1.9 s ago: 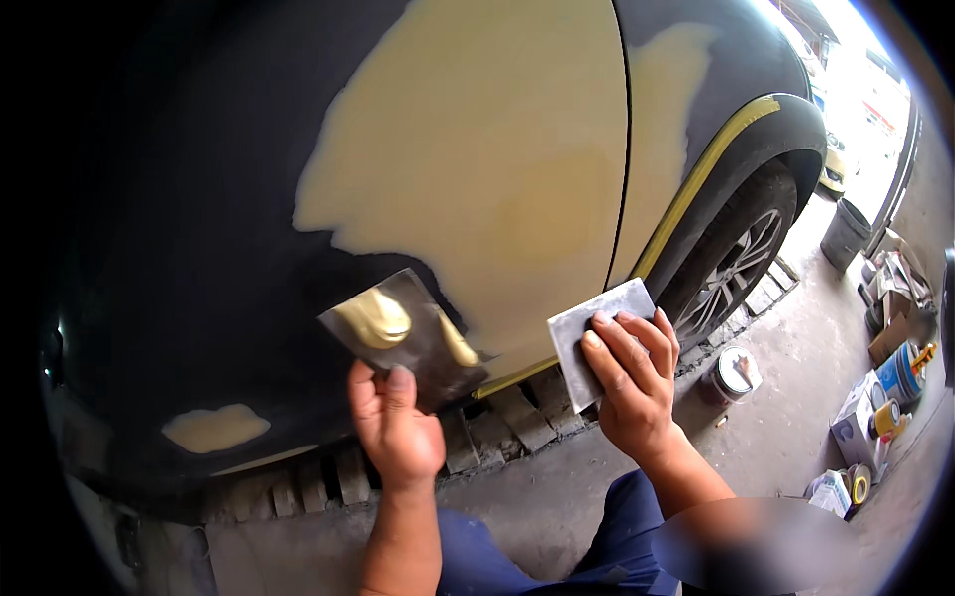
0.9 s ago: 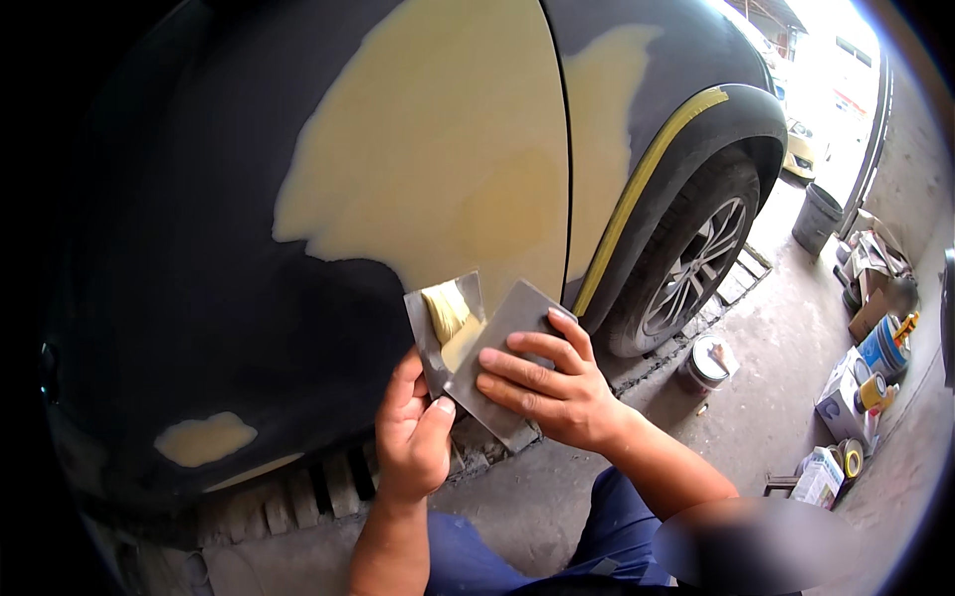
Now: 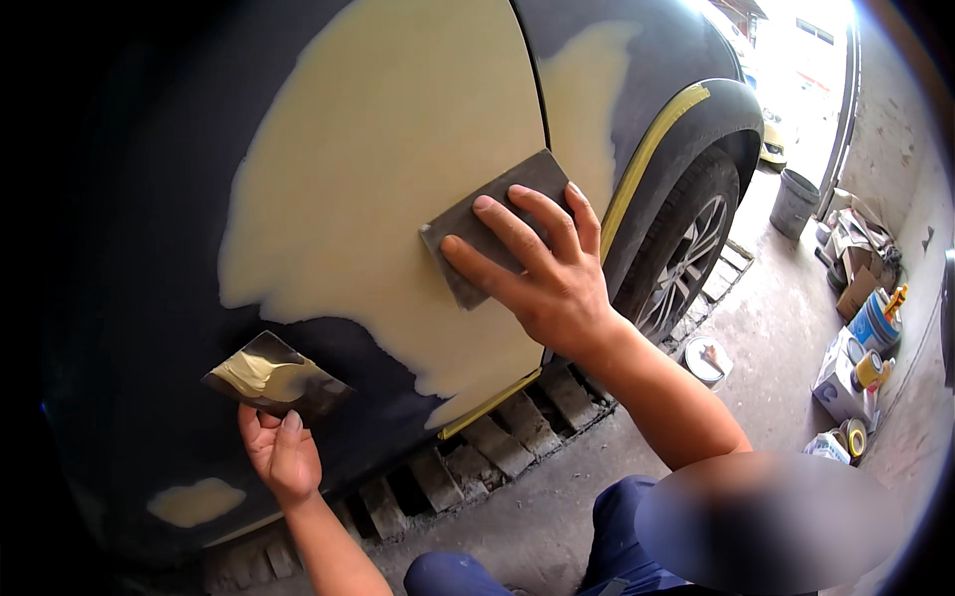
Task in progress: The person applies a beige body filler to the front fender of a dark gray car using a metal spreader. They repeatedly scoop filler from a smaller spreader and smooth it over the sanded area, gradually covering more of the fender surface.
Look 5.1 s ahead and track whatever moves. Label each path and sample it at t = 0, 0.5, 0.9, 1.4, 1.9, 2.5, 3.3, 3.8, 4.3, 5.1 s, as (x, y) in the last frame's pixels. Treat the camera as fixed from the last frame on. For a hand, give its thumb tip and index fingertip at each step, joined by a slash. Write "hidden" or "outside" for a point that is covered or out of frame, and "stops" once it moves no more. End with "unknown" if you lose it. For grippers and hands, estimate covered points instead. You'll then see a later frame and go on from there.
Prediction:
metal spreader with a mound of beige filler: (278, 378) (275, 386) (275, 388) (275, 390) (275, 391) (399, 406) (266, 401) (269, 418) (271, 424) (270, 427)
flat rectangular metal spreader: (501, 228) (496, 243) (497, 260) (499, 283) (503, 305) (547, 405) (494, 234) (487, 238) (490, 266) (501, 304)
left hand: (290, 422)/(254, 373) (290, 429)/(252, 379) (289, 433)/(249, 386) (288, 432)/(250, 383) (287, 433)/(251, 384) (406, 449)/(378, 402) (270, 433)/(241, 398) (274, 442)/(243, 409) (276, 448)/(243, 423) (276, 446)/(242, 424)
right hand: (506, 273)/(454, 250) (495, 287)/(453, 265) (500, 301)/(454, 284) (492, 323)/(465, 305) (506, 343)/(469, 327) (544, 414)/(528, 384) (500, 279)/(453, 259) (510, 283)/(438, 268) (490, 310)/(450, 292) (502, 343)/(465, 330)

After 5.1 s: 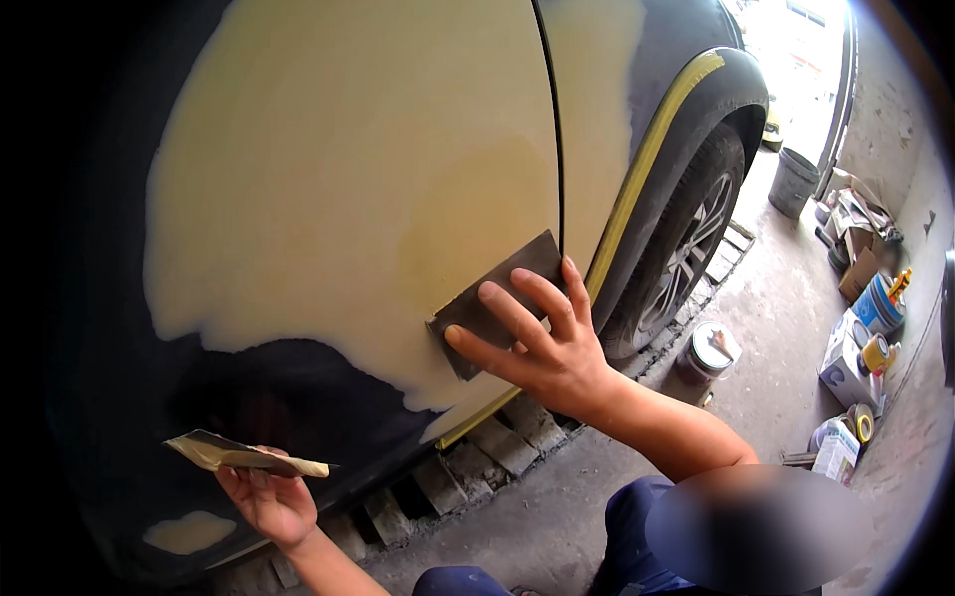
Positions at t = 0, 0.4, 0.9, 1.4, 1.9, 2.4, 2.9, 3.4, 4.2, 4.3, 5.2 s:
metal spreader with a mound of beige filler: (249, 456) (252, 445) (445, 456) (360, 489) (373, 508) (368, 500) (382, 489) (365, 506) (356, 503) (358, 504) (392, 493)
flat rectangular metal spreader: (500, 302) (505, 330) (549, 474) (566, 434) (466, 231) (500, 340) (513, 432) (492, 322) (446, 380) (437, 418) (518, 502)
left hand: (258, 476)/(218, 455) (255, 470)/(219, 443) (437, 485)/(411, 443) (361, 520)/(330, 483) (371, 536)/(345, 499) (367, 528)/(342, 494) (386, 519)/(358, 478) (365, 533)/(339, 495) (357, 528)/(334, 491) (360, 530)/(339, 492) (419, 530)/(367, 494)
right hand: (503, 347)/(458, 336) (511, 370)/(468, 356) (552, 492)/(543, 458) (572, 443)/(567, 383) (476, 312)/(430, 217) (506, 375)/(473, 334) (523, 466)/(510, 416) (458, 358)/(510, 299) (432, 413)/(463, 341) (430, 454)/(441, 380) (534, 501)/(527, 476)

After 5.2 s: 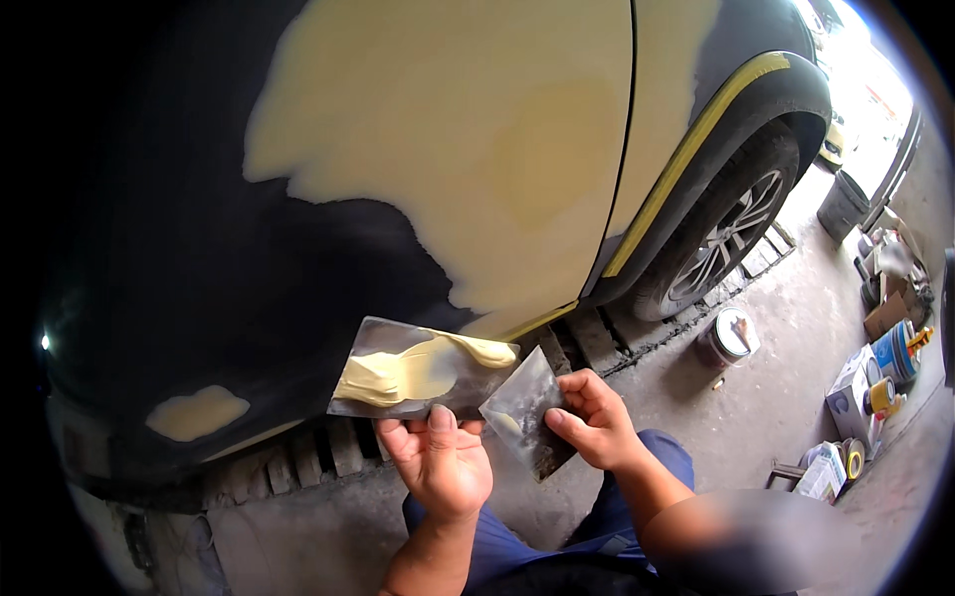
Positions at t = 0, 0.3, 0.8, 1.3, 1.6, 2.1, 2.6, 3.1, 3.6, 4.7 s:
metal spreader with a mound of beige filler: (424, 371) (516, 379) (491, 436) (473, 407) (491, 406) (481, 408) (489, 426) (472, 407) (507, 432) (320, 385)
flat rectangular metal spreader: (534, 413) (551, 421) (527, 427) (618, 342) (583, 406) (584, 406) (548, 501) (558, 450) (578, 410) (560, 294)
left hand: (441, 412)/(398, 369) (499, 436)/(502, 394) (474, 442)/(479, 415) (456, 426)/(453, 406) (482, 423)/(475, 401) (470, 430)/(464, 411) (470, 438)/(471, 414) (471, 455)/(452, 417) (481, 448)/(484, 422) (325, 420)/(306, 385)
right hand: (550, 414)/(548, 389) (564, 406)/(565, 381) (582, 444)/(549, 445) (617, 372)/(635, 327) (573, 429)/(577, 393) (566, 448)/(551, 413) (557, 486)/(536, 461) (565, 447)/(569, 425) (596, 427)/(583, 394) (564, 340)/(544, 283)

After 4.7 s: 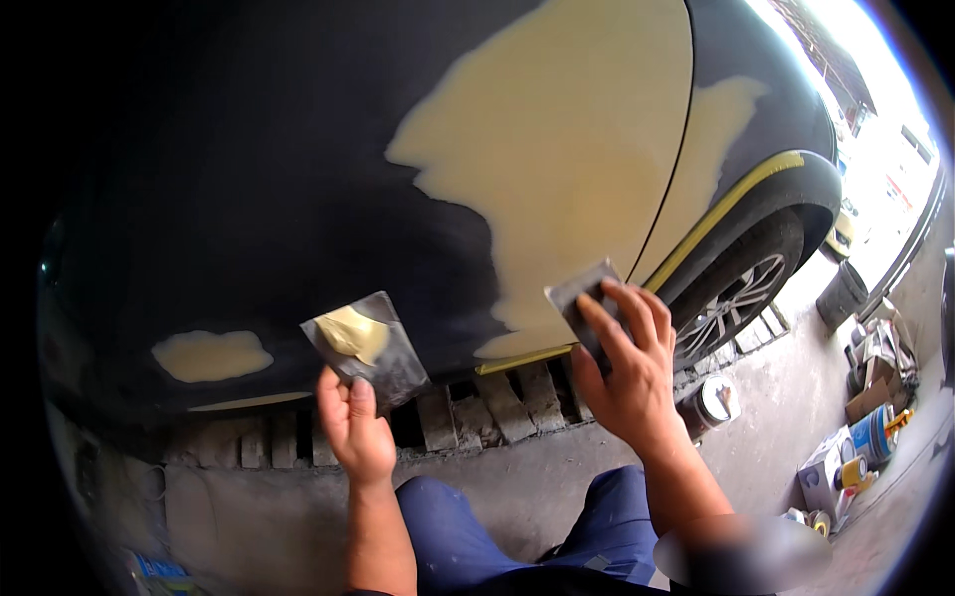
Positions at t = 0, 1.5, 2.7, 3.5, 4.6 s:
metal spreader with a mound of beige filler: (366, 353) (480, 462) (461, 462) (437, 409) (442, 447)
flat rectangular metal spreader: (595, 316) (482, 215) (519, 311) (524, 380) (517, 340)
left hand: (362, 385)/(351, 350) (467, 469)/(469, 458) (447, 469)/(449, 455) (431, 438)/(425, 404) (438, 473)/(432, 438)
right hand: (590, 354)/(586, 305) (487, 262)/(448, 203) (503, 340)/(498, 297) (513, 418)/(508, 376) (510, 364)/(503, 324)

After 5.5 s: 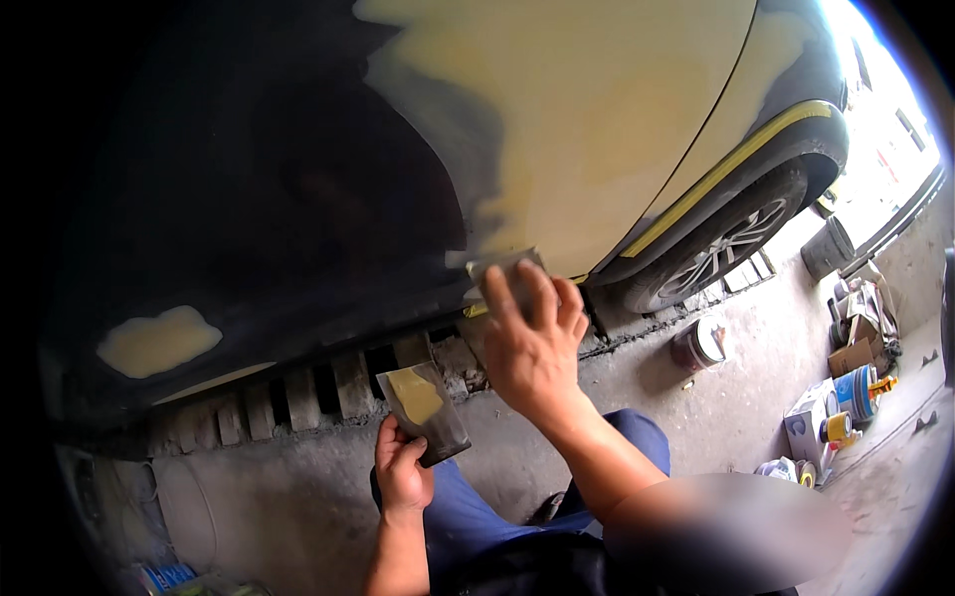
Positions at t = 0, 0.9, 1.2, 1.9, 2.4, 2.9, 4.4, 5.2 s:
metal spreader with a mound of beige filler: (424, 414) (424, 413) (426, 416) (427, 411) (427, 388) (431, 412) (411, 392) (402, 411)
flat rectangular metal spreader: (512, 292) (486, 302) (516, 273) (530, 298) (517, 395) (440, 84) (551, 276) (483, 314)
left hand: (420, 441)/(410, 403) (421, 443)/(410, 404) (421, 442)/(412, 407) (422, 441)/(413, 402) (419, 421)/(407, 368) (423, 443)/(413, 398) (405, 428)/(390, 376) (397, 440)/(384, 394)
right hand: (497, 327)/(493, 273) (475, 336)/(468, 285) (502, 306)/(506, 255) (521, 330)/(520, 284) (522, 436)/(500, 397) (455, 172)/(418, 78) (532, 333)/(520, 275) (475, 344)/(477, 296)

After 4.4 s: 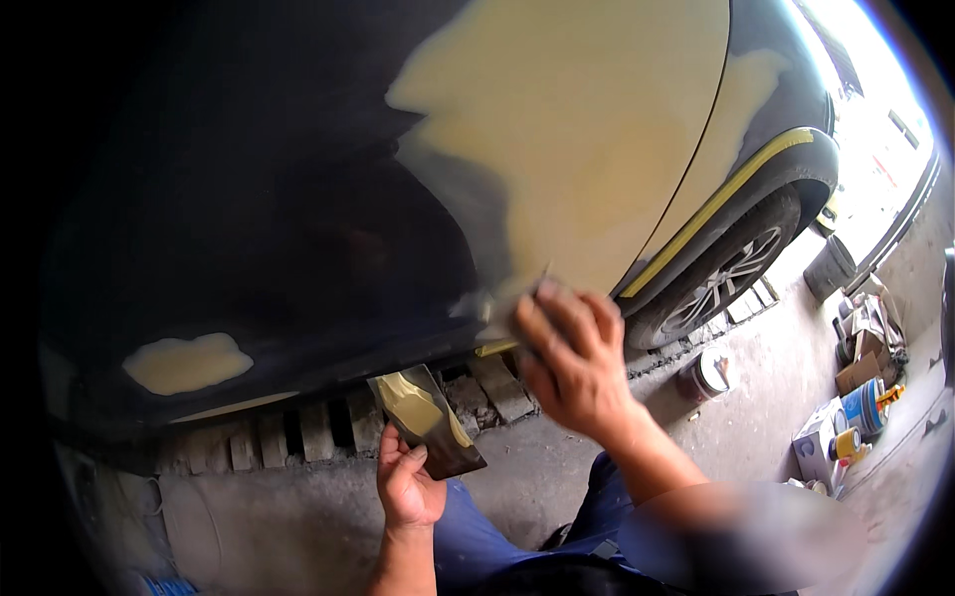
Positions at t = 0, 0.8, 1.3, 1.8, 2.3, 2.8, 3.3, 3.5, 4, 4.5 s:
metal spreader with a mound of beige filler: (427, 422) (418, 440) (426, 443) (422, 444) (421, 443) (436, 445) stops
flat rectangular metal spreader: (549, 317) (492, 352) (497, 161) (546, 190) (538, 313) (571, 315) (506, 343) (549, 320) (506, 342) (525, 344)
left hand: (422, 454)/(408, 408) (413, 466)/(402, 425) (421, 469)/(412, 428) (417, 467)/(410, 427) (416, 467)/(409, 430) (426, 471)/(420, 431) stops
right hand: (535, 367)/(522, 318) (485, 380)/(486, 337) (485, 227)/(479, 143) (532, 251)/(527, 168) (526, 344)/(531, 294) (549, 348)/(563, 299) (497, 371)/(503, 328) (528, 350)/(542, 302) (501, 372)/(506, 328) (514, 376)/(520, 333)

